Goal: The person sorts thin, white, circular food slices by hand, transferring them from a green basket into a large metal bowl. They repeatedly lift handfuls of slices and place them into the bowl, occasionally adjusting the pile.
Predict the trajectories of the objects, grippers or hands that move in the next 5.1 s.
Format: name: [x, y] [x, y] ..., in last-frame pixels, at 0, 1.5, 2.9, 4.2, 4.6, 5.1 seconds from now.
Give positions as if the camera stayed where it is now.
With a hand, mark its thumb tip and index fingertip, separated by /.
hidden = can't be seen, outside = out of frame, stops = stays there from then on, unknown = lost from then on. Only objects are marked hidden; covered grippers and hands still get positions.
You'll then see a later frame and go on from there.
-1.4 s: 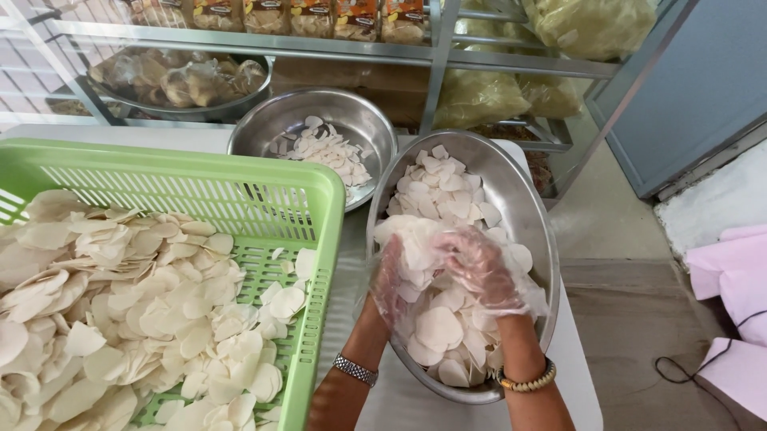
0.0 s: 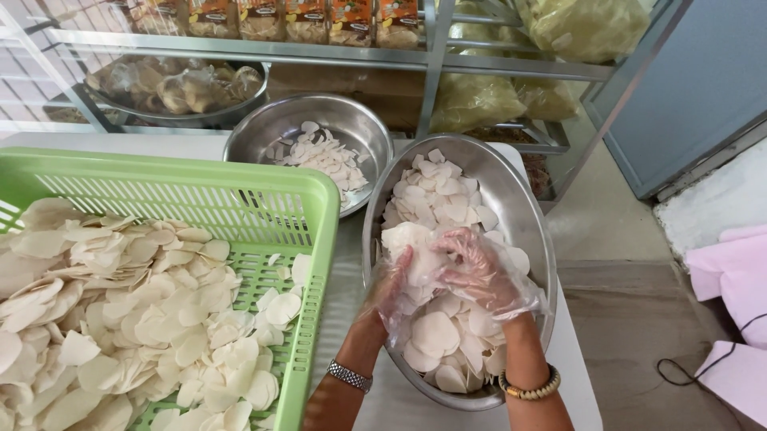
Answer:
left hand: [437, 237]/[440, 247] [403, 229]/[428, 242] [397, 232]/[423, 233] [412, 243]/[410, 245] [402, 233]/[408, 245] [403, 244]/[420, 244]
right hand: [436, 270]/[436, 242] [473, 204]/[470, 203] [482, 233]/[484, 224] [448, 265]/[442, 251] [431, 254]/[433, 257] [411, 149]/[415, 140]

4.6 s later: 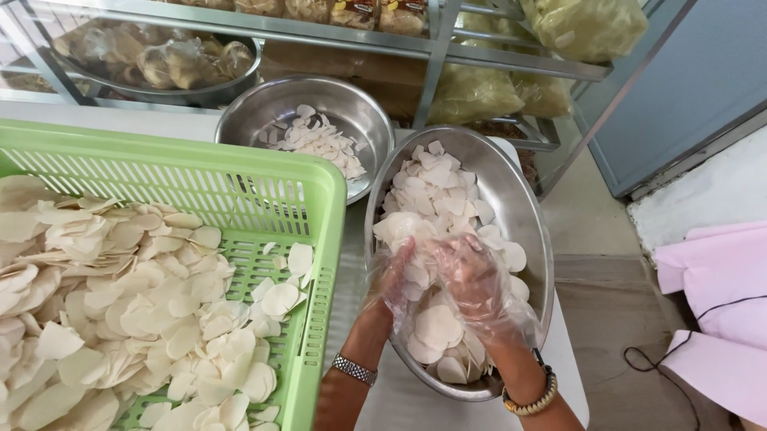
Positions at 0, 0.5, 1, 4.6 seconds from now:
handful of white round slices: [407, 242] [409, 243] [408, 245] [320, 219]
left hand: [413, 225]/[413, 237] [410, 236]/[424, 236] [411, 239]/[432, 244] [280, 214]/[279, 216]
right hand: [437, 247]/[439, 250] [421, 140]/[425, 131] [432, 234]/[434, 218] [359, 163]/[356, 158]

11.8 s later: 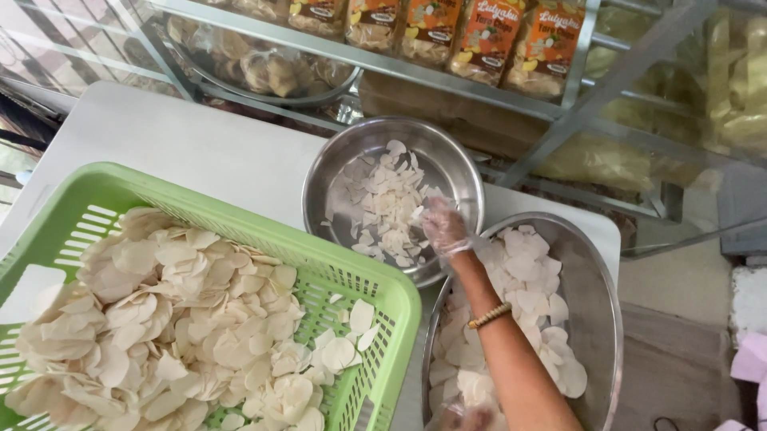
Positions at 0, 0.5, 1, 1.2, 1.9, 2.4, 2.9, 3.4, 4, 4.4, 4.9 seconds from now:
handful of white round slices: hidden [480, 413] [500, 379] [492, 378] [430, 321] [455, 394] [480, 404] [483, 388] [471, 391] [482, 414] [461, 381]
right hand: [421, 224]/[417, 217] [512, 316]/[503, 308] [512, 426]/[508, 376] outside/[501, 380] outside/[474, 425] [513, 349]/[511, 346] outside/[545, 421] [511, 425]/[521, 413] outside/[561, 420] outside [526, 397]/[523, 390]

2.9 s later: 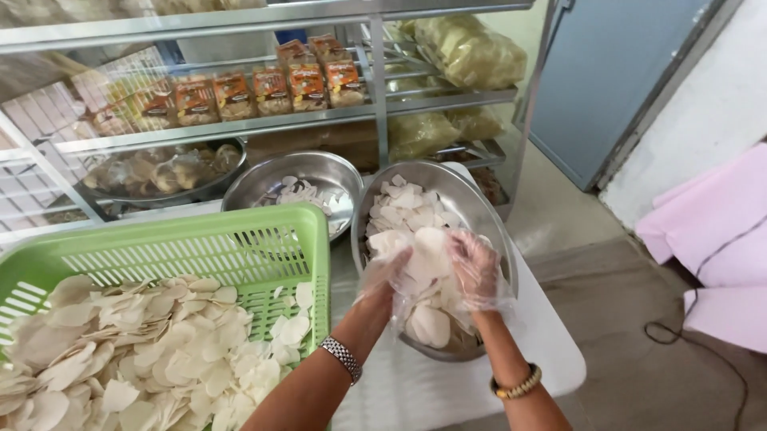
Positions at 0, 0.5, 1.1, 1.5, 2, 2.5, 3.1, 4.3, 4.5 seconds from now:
handful of white round slices: [405, 254] [397, 235] [383, 230] [394, 233] [374, 231] [348, 216] [345, 217] [424, 251] [428, 255]
left hand: [415, 250]/[411, 265] [412, 248]/[392, 255] [411, 241]/[392, 244] [412, 241]/[392, 248] [402, 233]/[385, 241] [358, 199]/[343, 216] [356, 205]/[343, 216] [437, 260]/[435, 264] [440, 255]/[435, 266]
right hand: [451, 251]/[452, 235] [426, 243]/[428, 232] [460, 245]/[464, 231] [409, 262]/[411, 236] [442, 244]/[439, 244] [416, 212]/[419, 214] [395, 202]/[399, 194] [434, 268]/[447, 236] [430, 271]/[441, 251]

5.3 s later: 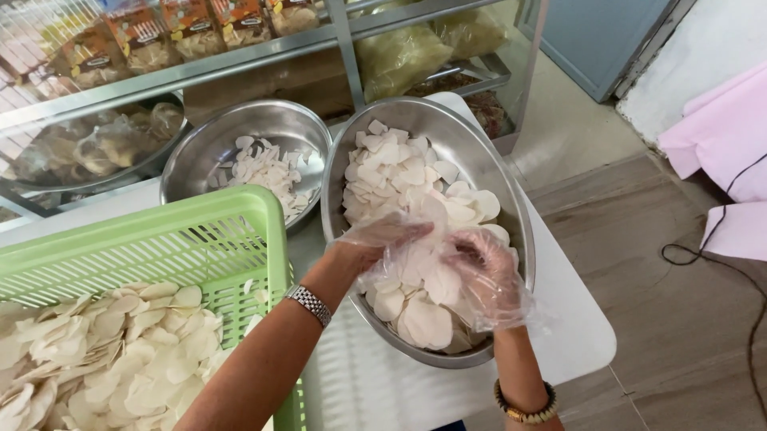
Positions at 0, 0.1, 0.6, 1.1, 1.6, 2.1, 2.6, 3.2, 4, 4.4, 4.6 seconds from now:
handful of white round slices: [419, 242] [422, 241] [420, 235] [411, 231] [402, 224] [361, 182] [355, 180] [332, 166] [336, 173] [347, 183] [345, 182]
left hand: [424, 227]/[404, 220] [431, 240]/[407, 226] [429, 251]/[418, 232] [418, 240]/[408, 219] [394, 223]/[391, 220] [380, 190]/[367, 180] [371, 190]/[357, 172] [370, 169]/[344, 171] [370, 170]/[356, 172] [371, 187]/[362, 193] [372, 190]/[363, 197]
right hand: [431, 258]/[440, 238] [441, 251]/[449, 234] [427, 262]/[436, 234] [433, 254]/[440, 236] [441, 195]/[440, 198] [402, 213]/[402, 183] [434, 183]/[431, 163] [359, 198]/[373, 156] [395, 180]/[399, 184] [395, 181]/[397, 179] [407, 170]/[409, 168]

